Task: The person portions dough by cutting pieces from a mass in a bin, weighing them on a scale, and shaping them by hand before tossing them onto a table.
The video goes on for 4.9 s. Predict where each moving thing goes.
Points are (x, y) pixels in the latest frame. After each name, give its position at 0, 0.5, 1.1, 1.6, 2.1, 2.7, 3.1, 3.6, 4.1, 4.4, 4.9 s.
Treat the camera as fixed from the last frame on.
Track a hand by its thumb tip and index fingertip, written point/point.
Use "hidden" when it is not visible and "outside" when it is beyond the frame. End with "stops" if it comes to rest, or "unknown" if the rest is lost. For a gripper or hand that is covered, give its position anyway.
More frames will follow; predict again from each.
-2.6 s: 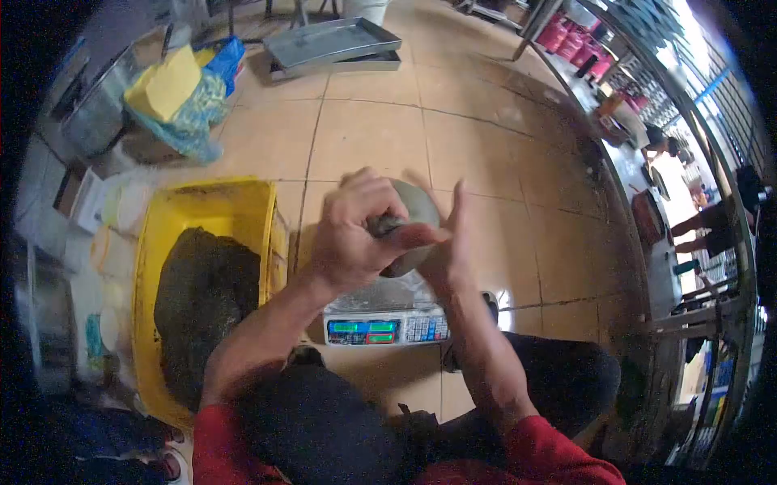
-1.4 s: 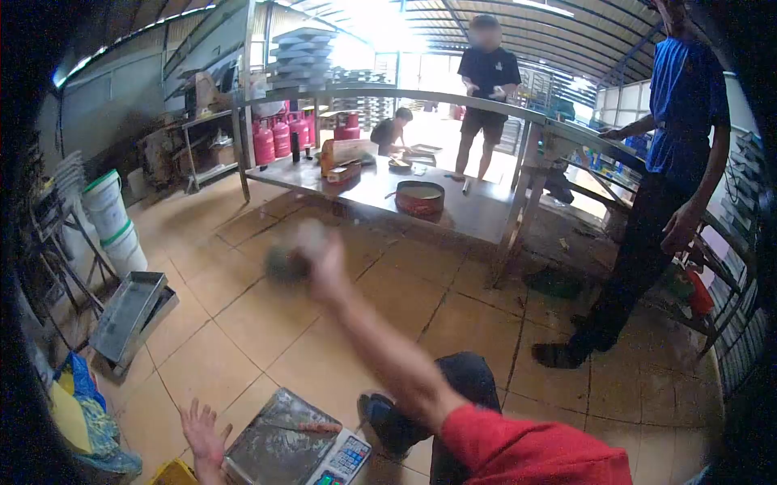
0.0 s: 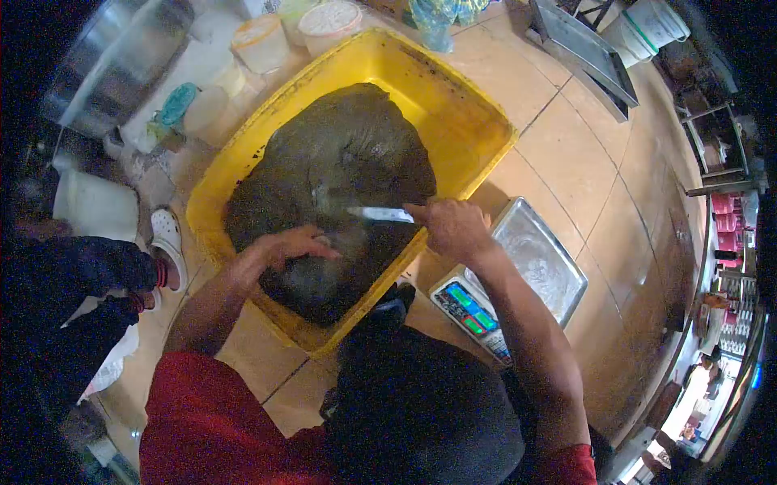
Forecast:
dark green dough portion: hidden (301, 249) (513, 220) (529, 282) (529, 282) (529, 282) (529, 282) (529, 282) (529, 282) (530, 280) (561, 195)
wooden-handled knife: (398, 215) (379, 258) (599, 285) (614, 304) (571, 304) (475, 157) (380, 208) (617, 298) (587, 301) (564, 314) (556, 325)
left hand: (337, 255)/(337, 243) (292, 246)/(310, 226) (588, 281)/(574, 209) (602, 224)/(601, 182) (530, 325)/(549, 318) (384, 194)/(372, 183) (370, 171)/(367, 157) (555, 290)/(556, 260) (555, 248)/(573, 225) (533, 321)/(547, 314) (577, 157)/(595, 186)
right hand: (432, 229)/(415, 211) (389, 264)/(369, 248) (589, 313)/(589, 292) (597, 324)/(602, 308) (563, 317)/(565, 311) (473, 197)/(471, 179) (386, 236)/(379, 222) (604, 327)/(606, 309) (575, 322)/(579, 313) (547, 331)/(552, 323) (546, 288)/(540, 276)

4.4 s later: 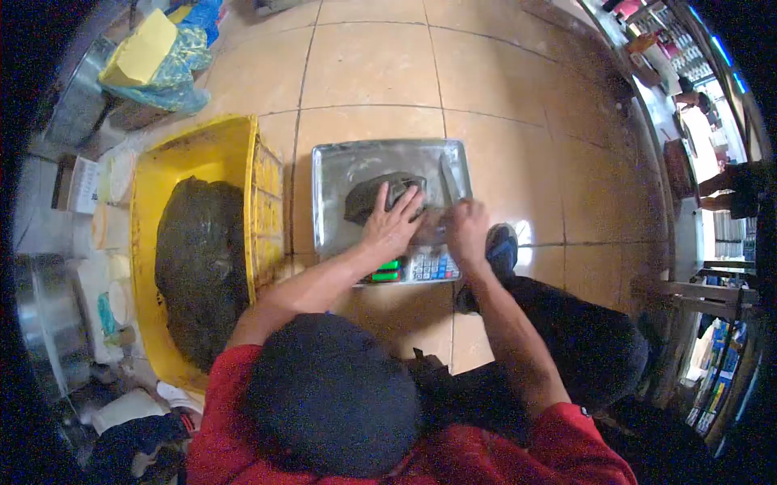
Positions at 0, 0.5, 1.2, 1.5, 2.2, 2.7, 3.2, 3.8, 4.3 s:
dark green dough portion: (384, 199) (289, 129) (309, 181) (340, 196) (430, 31) (356, 151) (376, 179) (376, 211) hidden
wooden-handled knife: (454, 192) (458, 208) stops
left hand: (414, 231)/(422, 213) (222, 115)/(260, 106) (243, 156)/(275, 151) (285, 165)/(301, 166) outside (409, 56)/(371, 27) (337, 158)/(347, 148) (355, 182)/(380, 190) (305, 76)/(340, 75)
right hand: (451, 223)/(449, 210) (371, 202)/(372, 192) (326, 161)/(356, 154) (336, 159)/(333, 173) (480, 34)/outside (331, 134)/(371, 142) (391, 111)/(371, 101) (373, 186)/(394, 184) unknown

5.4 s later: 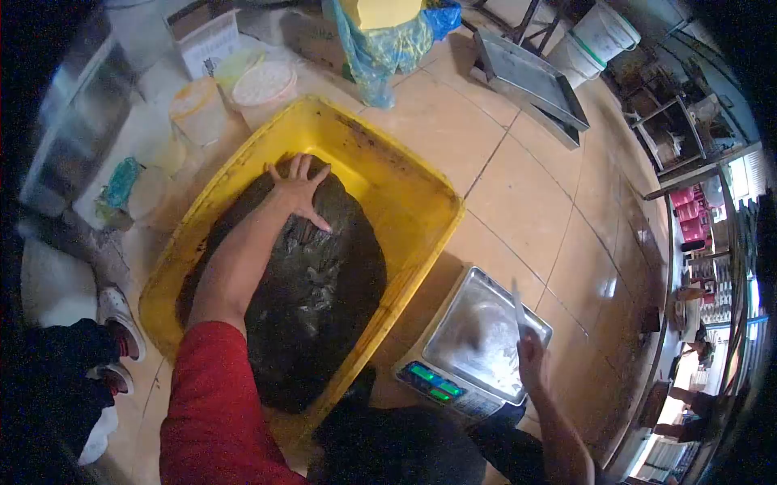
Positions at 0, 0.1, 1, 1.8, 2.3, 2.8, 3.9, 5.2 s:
dark green dough portion: hidden hidden (265, 209) (494, 352) (494, 352) (494, 352) (492, 341) (492, 352)
wooden-handled knife: (521, 323) (498, 279) hidden (576, 358) (522, 368) hidden (526, 370) (518, 320)
left hand: (327, 228)/(321, 173) (327, 223)/(321, 177) (262, 189)/(262, 168) (635, 347)/(634, 280) (494, 352)/(503, 332) (523, 333)/(519, 322) (516, 344)/(512, 337) (473, 330)/(461, 296)
right hand: (520, 342)/(522, 331) (509, 304)/(506, 284) (283, 284)/(277, 270) (570, 384)/(573, 365) (526, 393)/(527, 376) (483, 367)/(484, 349) (486, 376)/(496, 359) (518, 357)/(516, 343)

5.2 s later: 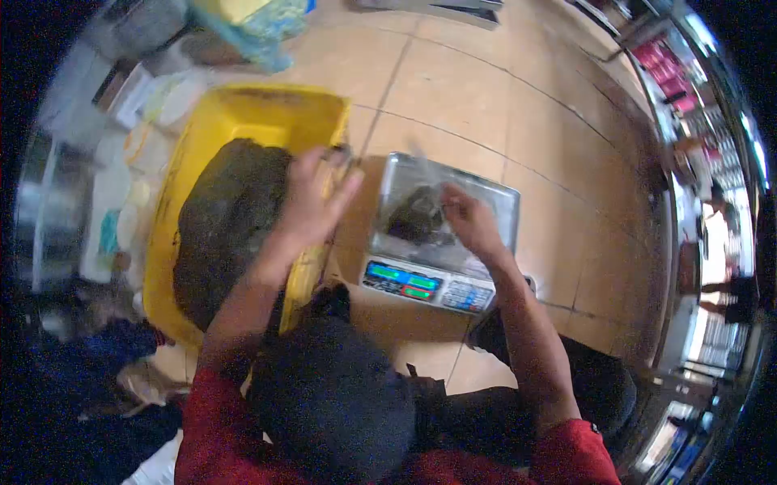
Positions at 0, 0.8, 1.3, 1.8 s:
dark green dough portion: (419, 217) (428, 117) (261, 118) (215, 172)
wooden-handled knife: (433, 175) (517, 232) hidden hidden
left hand: (357, 188)/(339, 164) (372, 60)/(422, 77) (210, 112)/(241, 98) (170, 166)/(192, 148)
right hand: (449, 213)/(444, 200) (471, 163)/(431, 156) (306, 70)/(322, 61) (301, 183)/(330, 174)

